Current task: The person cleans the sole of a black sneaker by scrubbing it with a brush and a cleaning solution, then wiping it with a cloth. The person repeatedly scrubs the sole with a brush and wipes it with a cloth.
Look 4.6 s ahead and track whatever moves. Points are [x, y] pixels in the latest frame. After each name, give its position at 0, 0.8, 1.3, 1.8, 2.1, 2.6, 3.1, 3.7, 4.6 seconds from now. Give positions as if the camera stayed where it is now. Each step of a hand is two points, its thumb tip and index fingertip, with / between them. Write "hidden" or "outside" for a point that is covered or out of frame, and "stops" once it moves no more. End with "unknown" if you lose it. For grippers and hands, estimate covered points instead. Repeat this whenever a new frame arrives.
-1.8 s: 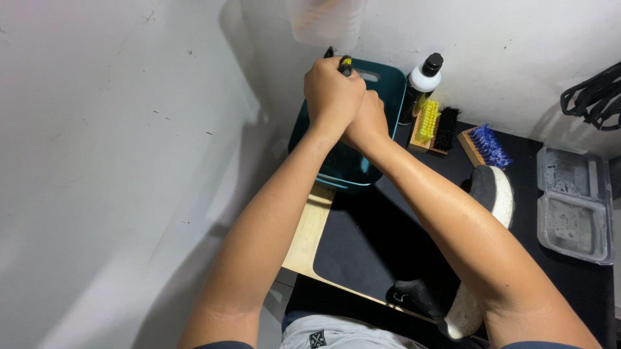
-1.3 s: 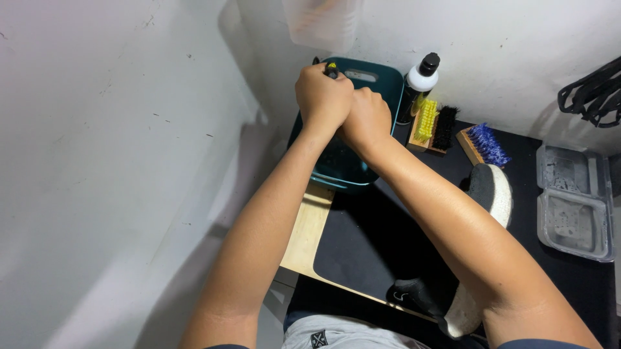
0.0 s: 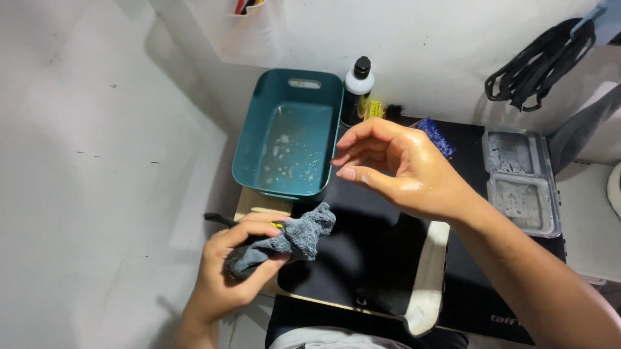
grey and yellow cloth: [284, 240] [508, 193] [452, 208] [435, 173] [439, 188] [441, 194] [461, 221] [443, 215] [446, 234]
black sneaker with treaded sole: [412, 257] [412, 257] [427, 228] [414, 226] [418, 215] [419, 219] stops
left hand: [285, 256]/[280, 237] [473, 283]/[429, 199] [429, 228]/[405, 172] [414, 202]/[396, 158] [416, 195]/[400, 150] [417, 197]/[403, 152] stops
right hand: [342, 176]/[338, 154] [537, 188]/[532, 184] [450, 226]/[455, 213] [439, 175]/[436, 158] [438, 195]/[430, 184] [443, 206]/[430, 190] [467, 228]/[453, 226] [454, 225]/[436, 214] [461, 241]/[444, 242]

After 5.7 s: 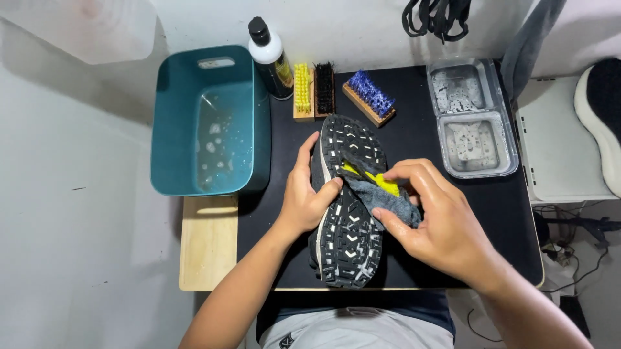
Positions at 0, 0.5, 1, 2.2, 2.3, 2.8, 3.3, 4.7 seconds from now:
grey and yellow cloth: [382, 194] [378, 235] [382, 240] [390, 234] [390, 228] [394, 219] [388, 209] [374, 212]
right hand: [376, 216]/[385, 185] [385, 281]/[372, 266] [389, 296]/[372, 282] [388, 259]/[379, 249] [394, 249]/[383, 239] [386, 243]/[376, 236] [388, 228]/[376, 221] [362, 238]/[363, 227]

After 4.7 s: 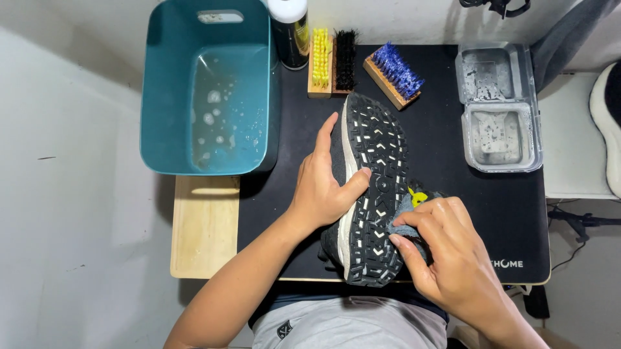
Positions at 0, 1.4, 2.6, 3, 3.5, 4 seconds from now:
grey and yellow cloth: [412, 208] [417, 200] [420, 206] [409, 227] [425, 241] [421, 245]
right hand: [397, 237]/[398, 224] [392, 229]/[391, 225] [414, 250]/[396, 254] [404, 267]/[391, 251] [395, 282]/[382, 274] [377, 300]/[368, 290]

